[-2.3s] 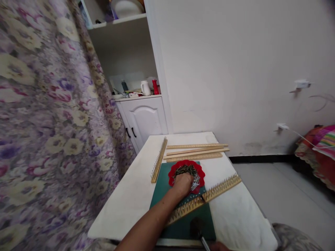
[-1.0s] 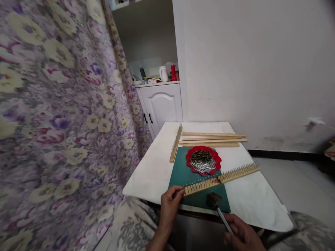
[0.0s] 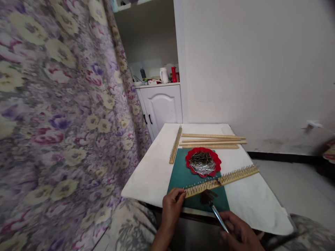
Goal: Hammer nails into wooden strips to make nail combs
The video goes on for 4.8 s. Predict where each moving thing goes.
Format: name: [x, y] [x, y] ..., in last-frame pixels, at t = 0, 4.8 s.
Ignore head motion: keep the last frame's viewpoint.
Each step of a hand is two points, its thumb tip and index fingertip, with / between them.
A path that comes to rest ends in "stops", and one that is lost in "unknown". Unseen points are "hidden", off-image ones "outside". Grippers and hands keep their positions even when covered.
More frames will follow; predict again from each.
left hand: [184, 193]/[186, 195] [178, 194]/[179, 196]

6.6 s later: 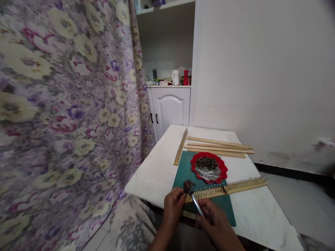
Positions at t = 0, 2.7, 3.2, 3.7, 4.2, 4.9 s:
claw hammer with metal handle: [194, 198] [234, 209] [235, 207] [230, 200] [230, 199] [210, 200]
left hand: [184, 195]/[186, 199] [211, 198]/[206, 199] [231, 236]/[227, 237] [188, 207]/[188, 209] [187, 195]/[187, 198] [187, 197]/[189, 200]
right hand: [197, 217]/[196, 212] [238, 236]/[233, 224] [235, 226]/[234, 216] [232, 217]/[229, 210] [232, 214]/[230, 208] [214, 217]/[212, 214]

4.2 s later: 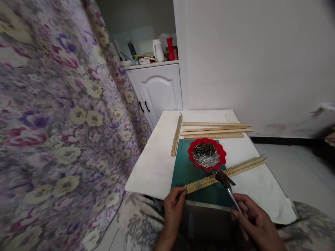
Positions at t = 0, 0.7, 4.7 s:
claw hammer with metal handle: [230, 191] [209, 197] [224, 211]
left hand: [186, 191]/[187, 193] [187, 192]/[189, 194] [206, 218]/[208, 221]
right hand: [233, 209]/[230, 199] [215, 217]/[212, 211] [233, 234]/[224, 224]

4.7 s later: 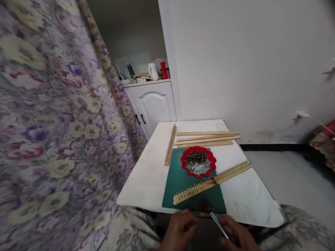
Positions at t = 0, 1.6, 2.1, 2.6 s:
claw hammer with metal handle: [213, 216] [219, 226] [214, 226] [208, 225]
left hand: [197, 226]/[199, 229] [173, 205]/[176, 207] [174, 204]/[177, 206] [175, 203]/[178, 207]
right hand: [220, 239]/[213, 230] outside/[221, 237] unknown

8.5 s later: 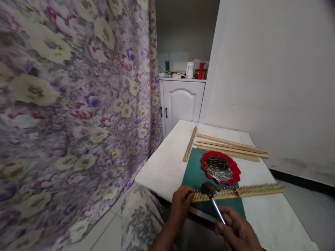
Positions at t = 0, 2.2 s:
claw hammer with metal handle: [213, 200] [258, 232]
wooden strip studded with nails: [238, 193] [245, 189]
right hand: [218, 220]/[217, 215] outside/[259, 250]

